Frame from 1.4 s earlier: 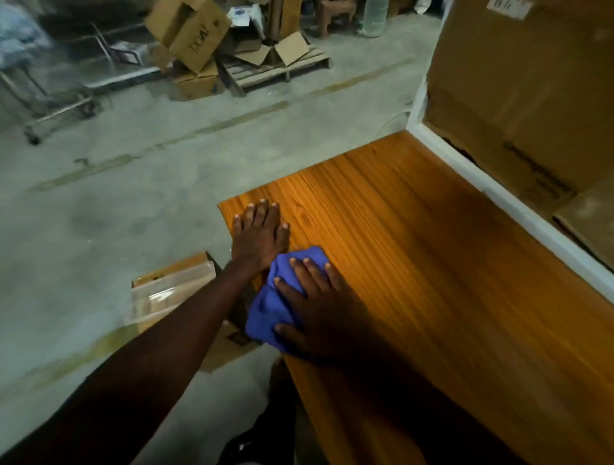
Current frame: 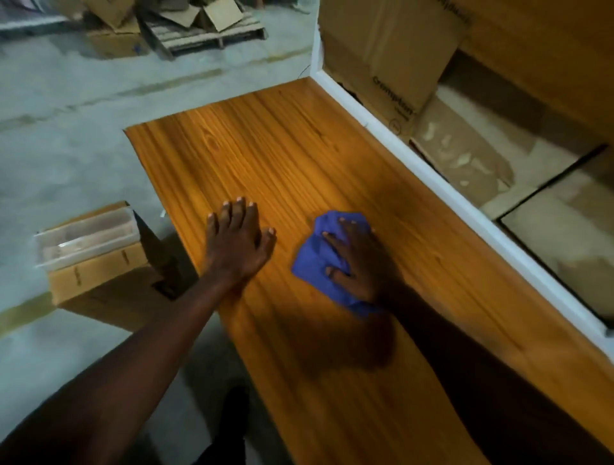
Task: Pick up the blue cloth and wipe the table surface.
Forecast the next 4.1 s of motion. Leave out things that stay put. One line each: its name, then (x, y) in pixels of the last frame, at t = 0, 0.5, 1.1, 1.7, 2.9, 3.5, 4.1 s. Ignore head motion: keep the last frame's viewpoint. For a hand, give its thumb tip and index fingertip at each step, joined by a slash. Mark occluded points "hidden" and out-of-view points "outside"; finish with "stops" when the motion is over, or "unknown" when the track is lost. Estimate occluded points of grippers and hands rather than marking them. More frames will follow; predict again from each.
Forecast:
blue cloth: (336, 261) (406, 245) (334, 425) (502, 304) outside outside outside
left hand: (271, 231)/(251, 208) (314, 253)/(288, 223) (340, 300)/(321, 273) (393, 339)/(354, 302) outside/(472, 409) outside/(479, 413) outside
right hand: (328, 269)/(330, 237) (397, 251)/(405, 221) (331, 449)/(326, 385) (499, 308)/(500, 275) outside outside outside

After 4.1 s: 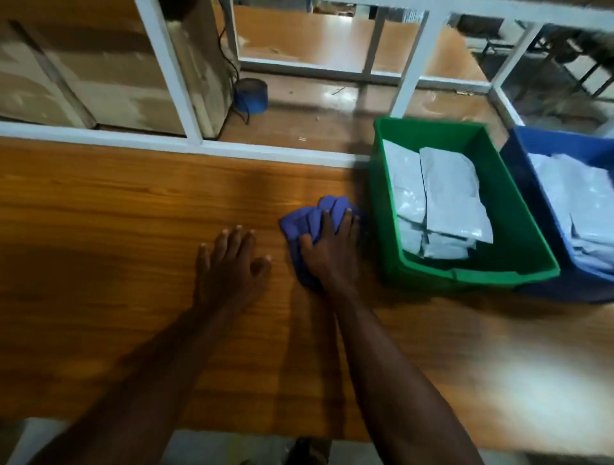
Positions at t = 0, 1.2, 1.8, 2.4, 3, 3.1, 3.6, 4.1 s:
blue cloth: (319, 237) (256, 343) (68, 323) outside outside outside outside outside
left hand: (266, 260)/(250, 234) (222, 290)/(209, 258) outside outside outside outside outside outside
right hand: (305, 235)/(328, 213) (232, 348)/(264, 304) (50, 341)/(59, 291) outside outside outside outside outside

